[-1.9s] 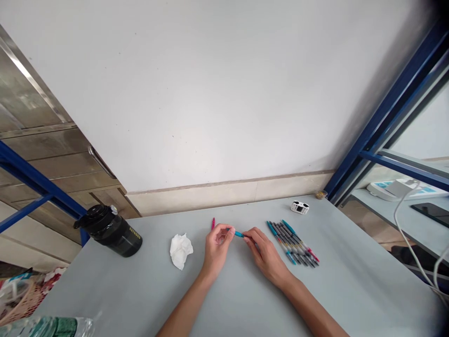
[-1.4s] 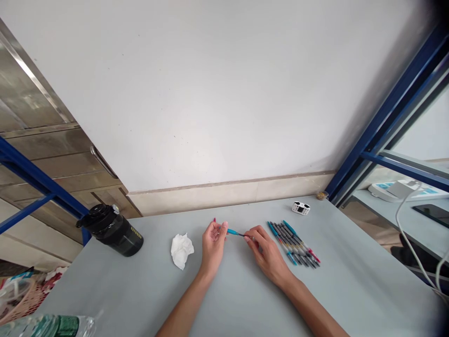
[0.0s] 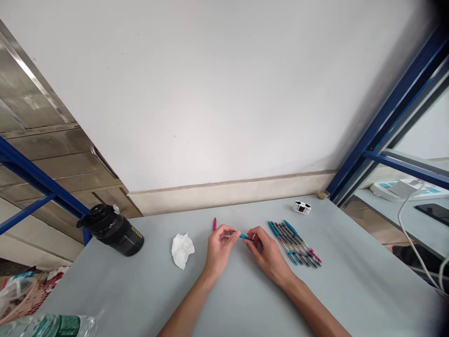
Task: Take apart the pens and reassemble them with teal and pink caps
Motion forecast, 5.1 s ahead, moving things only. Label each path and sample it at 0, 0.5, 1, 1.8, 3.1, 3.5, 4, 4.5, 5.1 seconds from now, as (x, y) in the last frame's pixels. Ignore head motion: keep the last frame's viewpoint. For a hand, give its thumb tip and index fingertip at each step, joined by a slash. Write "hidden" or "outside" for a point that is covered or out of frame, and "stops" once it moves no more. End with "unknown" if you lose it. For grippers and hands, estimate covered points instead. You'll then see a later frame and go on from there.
right hand: (247, 239)/(249, 239) (247, 240)/(248, 243) (248, 239)/(247, 241) (247, 240)/(245, 241) (246, 241)/(246, 243) (246, 241)/(245, 242) (247, 241)/(243, 243) (248, 242)/(243, 244) (265, 225)/(258, 225)

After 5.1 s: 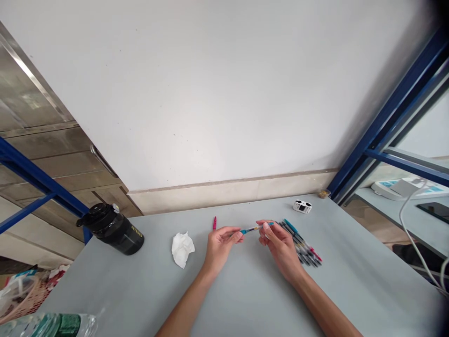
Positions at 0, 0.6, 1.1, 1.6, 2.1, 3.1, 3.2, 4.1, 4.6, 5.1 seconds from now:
teal retractable pen: (252, 229) (266, 231) (279, 242) (280, 244) (276, 240) (237, 226) (234, 225) (224, 233) (224, 242) (232, 236)
teal retractable pen: (283, 242) (283, 242) (283, 242) (283, 242) (283, 242) hidden hidden hidden hidden (266, 239)
left hand: (242, 232)/(241, 231) (236, 228)/(238, 230) (231, 224)/(235, 231) (231, 225)/(235, 231) (260, 253)/(258, 244) (225, 221)/(222, 219) (224, 220)/(220, 218) (217, 217)/(219, 218) (225, 224)/(224, 219) (225, 225)/(225, 218)
right hand: (265, 224)/(258, 224) (276, 217)/(270, 222) (285, 217)/(288, 233) (287, 222)/(292, 237) (290, 215)/(287, 235) (256, 234)/(247, 229) (256, 235)/(246, 230) (265, 230)/(264, 226) (265, 233)/(259, 227) (260, 232)/(257, 232)

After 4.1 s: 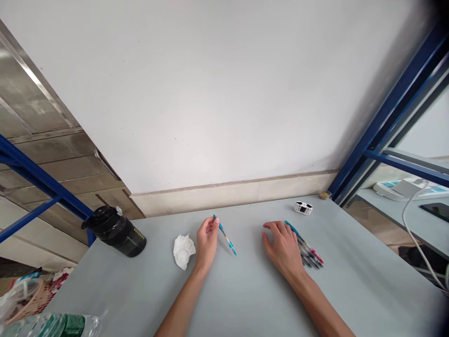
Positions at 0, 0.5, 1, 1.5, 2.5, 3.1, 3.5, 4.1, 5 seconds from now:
teal retractable pen: (225, 235) (225, 244) (233, 237) (238, 238) (237, 234) (223, 236) (221, 241) (221, 241) (225, 239)
teal retractable pen: hidden hidden (267, 241) (259, 252) (260, 251) (261, 240) (259, 241) stops
left hand: (218, 219)/(220, 220) (226, 226)/(225, 221) (226, 227)/(226, 220) (229, 228)/(229, 221) (233, 228)/(231, 226) (223, 229)/(225, 221) (220, 234)/(225, 222) (219, 232)/(224, 222) (235, 233)/(236, 222)
right hand: (266, 232)/(265, 227) (266, 235)/(259, 229) (261, 234)/(257, 234) (244, 247)/(246, 250) (248, 249)/(250, 253) (254, 239)/(250, 234) (252, 239)/(255, 240) (256, 237)/(254, 246) (254, 239)/(254, 249)

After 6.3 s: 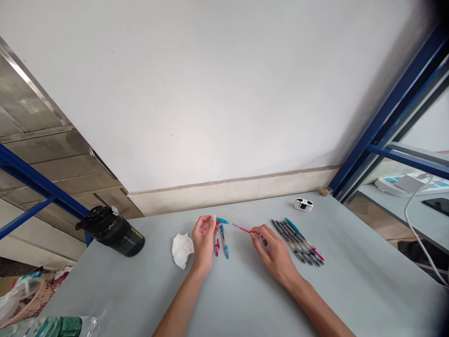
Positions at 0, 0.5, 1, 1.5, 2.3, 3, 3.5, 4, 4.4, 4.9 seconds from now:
teal retractable pen: (239, 228) (240, 229) (239, 229) (245, 234) stops
left hand: (214, 216)/(216, 221) (217, 217)/(219, 221) (216, 217)/(218, 221) (228, 222)/(228, 225) (238, 231)/(237, 230) (240, 231)/(240, 230) (240, 232)/(241, 230) (239, 231)/(241, 231) (233, 227)/(235, 227) (233, 226)/(233, 226)

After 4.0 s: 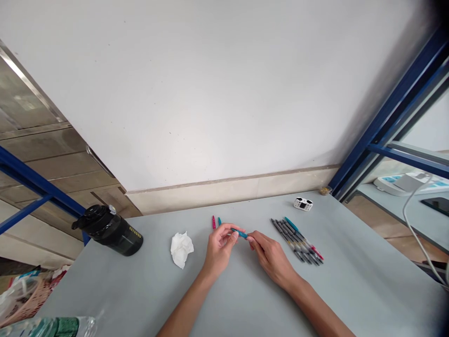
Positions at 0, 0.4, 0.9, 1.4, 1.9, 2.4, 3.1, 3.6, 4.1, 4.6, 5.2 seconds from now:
teal retractable pen: (248, 237) (246, 235) (248, 234) (269, 231) (281, 242) (283, 240) (273, 231) (236, 234) (233, 248) (223, 237) (229, 234)
left hand: (239, 231)/(241, 230) (232, 226)/(234, 226) (232, 225)/(232, 226) (232, 228)/(234, 230) (224, 235)/(235, 229) (219, 242)/(235, 230) (220, 245)/(237, 232) (228, 232)/(237, 228) (234, 238)/(241, 233) (221, 228)/(227, 224) (222, 226)/(226, 224)
right hand: (250, 238)/(248, 245) (251, 237)/(249, 244) (251, 234)/(252, 240) (279, 215)/(275, 222) (290, 220)/(295, 237) (293, 216)/(294, 236) (289, 213)/(280, 226) (240, 254)/(233, 235) (263, 238)/(259, 231) (290, 244)/(293, 247) (294, 241)/(290, 236)

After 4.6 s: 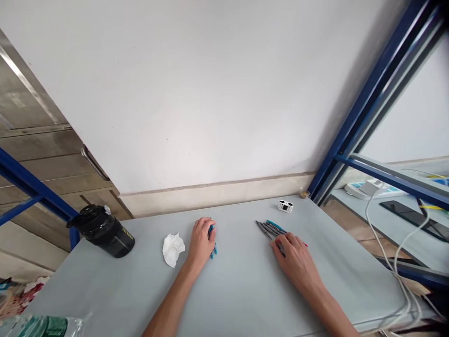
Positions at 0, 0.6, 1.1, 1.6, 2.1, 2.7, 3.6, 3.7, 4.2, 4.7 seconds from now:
gray retractable pen: (271, 237) (266, 230) (237, 239) (238, 242) (236, 239) (238, 241) (234, 236) (232, 235) (233, 235) (236, 240)
left hand: (212, 229)/(217, 225) (213, 226)/(217, 224) (226, 239)/(231, 237) (227, 243)/(227, 247) (228, 241)/(227, 244) (229, 241)/(227, 247) (209, 231)/(212, 245) (206, 230)/(209, 245) (206, 230)/(208, 246) (220, 235)/(220, 246)
right hand: (274, 242)/(277, 245) (275, 237)/(272, 233) (242, 237)/(238, 236) (243, 240)/(238, 241) (241, 242)/(235, 238) (241, 243)/(235, 244) (245, 237)/(241, 238) (246, 236)/(242, 237) (246, 236)/(243, 237) (243, 241)/(239, 242)

